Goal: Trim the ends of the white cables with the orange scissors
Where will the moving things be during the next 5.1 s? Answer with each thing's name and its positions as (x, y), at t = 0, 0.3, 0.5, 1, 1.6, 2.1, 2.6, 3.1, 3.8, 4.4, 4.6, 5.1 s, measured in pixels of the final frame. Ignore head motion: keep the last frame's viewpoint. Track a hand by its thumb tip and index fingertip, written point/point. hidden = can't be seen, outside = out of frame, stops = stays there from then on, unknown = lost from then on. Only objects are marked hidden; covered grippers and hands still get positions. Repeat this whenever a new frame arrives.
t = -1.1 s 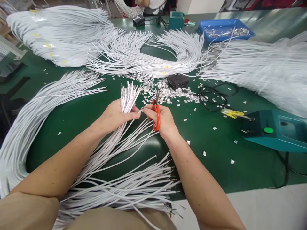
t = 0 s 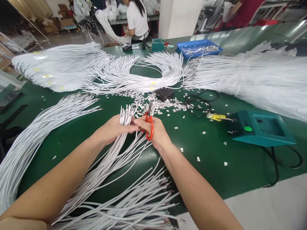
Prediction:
orange-handled scissors: (150, 122) (150, 121) (149, 127) (145, 128) (152, 121) (150, 121) (150, 122) (159, 116) (148, 123) (145, 127) stops
left hand: (141, 128)/(137, 123) (141, 126)/(135, 122) (139, 124)/(134, 122) (138, 124)/(134, 123) (138, 125)/(134, 123) (138, 126)/(134, 124) (138, 126)/(132, 122) (137, 123)/(138, 121) (138, 126)/(134, 121) (136, 123)/(132, 121) stops
right hand: (134, 119)/(138, 124) (138, 116)/(141, 124) (141, 124)/(147, 127) (143, 127)/(148, 132) (140, 119)/(139, 120) (138, 121)/(138, 121) (137, 119)/(138, 121) (149, 111)/(148, 113) (132, 120)/(133, 124) (143, 125)/(145, 130) stops

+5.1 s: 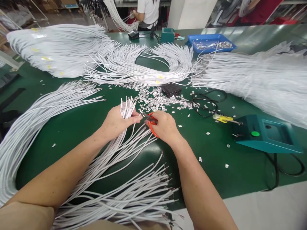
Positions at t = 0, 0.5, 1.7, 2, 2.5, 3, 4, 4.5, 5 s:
orange-handled scissors: (150, 122) (158, 117) (160, 116) (158, 117) (157, 117) (148, 120) (157, 117) stops
right hand: (148, 120)/(150, 124) (144, 115)/(144, 114) (149, 110)/(147, 109) (146, 111)/(145, 111) (143, 113)/(142, 115) (145, 119)/(149, 125) (144, 113)/(144, 112) (142, 115)/(142, 117) (142, 113)/(143, 117)

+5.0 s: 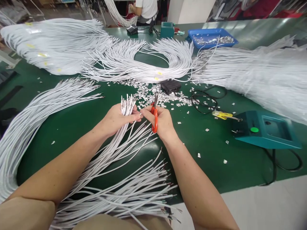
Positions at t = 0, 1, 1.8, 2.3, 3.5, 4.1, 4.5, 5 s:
orange-handled scissors: (155, 114) (159, 112) (147, 118) (146, 118) (156, 114) (154, 115) (155, 114) (146, 118)
left hand: (142, 116)/(137, 111) (142, 116)/(138, 115) (138, 113)/(132, 109) (138, 113)/(134, 110) (139, 113)/(134, 111) (138, 115)/(135, 113) (140, 114)/(135, 112) (137, 112)/(133, 109)
right hand: (140, 109)/(142, 114) (146, 104)/(145, 108) (145, 117)/(146, 118) (143, 117)/(147, 123) (144, 107)/(143, 110) (140, 112)/(142, 114) (142, 111)/(142, 112) (143, 116)/(145, 120)

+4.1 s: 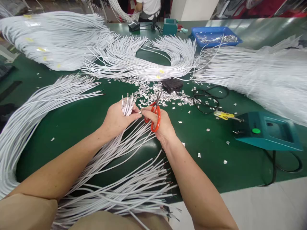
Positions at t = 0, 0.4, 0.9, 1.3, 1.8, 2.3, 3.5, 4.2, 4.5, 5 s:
orange-handled scissors: (156, 114) (156, 112) (147, 117) (145, 117) (146, 117) (155, 113) (153, 113) (155, 112) (158, 112) (146, 119)
left hand: (139, 114)/(136, 111) (142, 113)/(137, 110) (138, 110)/(135, 107) (138, 111)/(135, 106) (137, 110)/(134, 107) (138, 112)/(136, 110) (138, 113)/(136, 111) (141, 113)/(135, 109) (138, 118)/(139, 110) (131, 120)/(136, 110)
right hand: (141, 111)/(143, 113) (143, 110)/(143, 110) (143, 115)/(146, 119) (144, 116)/(147, 122) (142, 116)/(146, 121) (141, 111)/(142, 111) (141, 111)/(143, 114) (145, 108)/(143, 110) (146, 107)/(145, 110) (136, 115)/(135, 115)

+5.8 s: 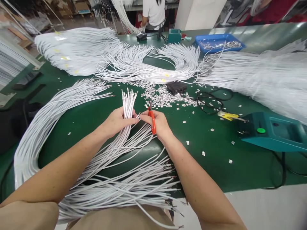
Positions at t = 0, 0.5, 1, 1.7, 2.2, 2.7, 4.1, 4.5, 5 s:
orange-handled scissors: (152, 117) (151, 116) (146, 120) (145, 120) (145, 120) (152, 115) (151, 114) (146, 120) (146, 120)
left hand: (140, 120)/(135, 116) (138, 119)/(135, 115) (136, 115)/(130, 109) (137, 115)/(130, 109) (137, 115)/(131, 109) (138, 116)/(130, 110) (139, 118)/(134, 114) (137, 115)/(132, 111) (137, 116)/(132, 112)
right hand: (140, 115)/(141, 116) (138, 115)/(140, 116) (141, 118)/(146, 123) (141, 118)/(147, 125) (140, 118)/(147, 123) (142, 112)/(142, 114) (139, 112)/(138, 114) (143, 119)/(147, 123) (143, 118)/(148, 124)

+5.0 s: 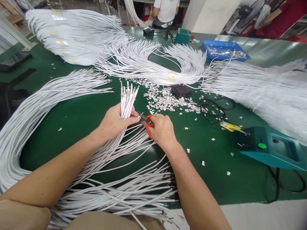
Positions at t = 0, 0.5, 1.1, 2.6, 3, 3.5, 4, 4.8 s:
orange-handled scissors: (148, 123) (147, 124) (147, 123) (165, 115) (174, 114) (164, 119) (155, 121) (153, 121)
bundle of white cables: (119, 135) (119, 134) (119, 134) (124, 136) (128, 136) (129, 136) (125, 134) (125, 134)
left hand: (139, 118)/(134, 113) (139, 118)/(135, 113) (139, 118)/(135, 113) (144, 120)/(143, 117) (147, 122)/(141, 121) (155, 120)/(148, 116) (150, 116)/(144, 112) (148, 115)/(142, 110)
right hand: (145, 121)/(149, 127) (143, 120)/(149, 127) (143, 120)/(150, 126) (156, 109)/(155, 111) (160, 105)/(158, 104) (154, 109)/(152, 118) (149, 118)/(155, 125) (150, 118)/(152, 124)

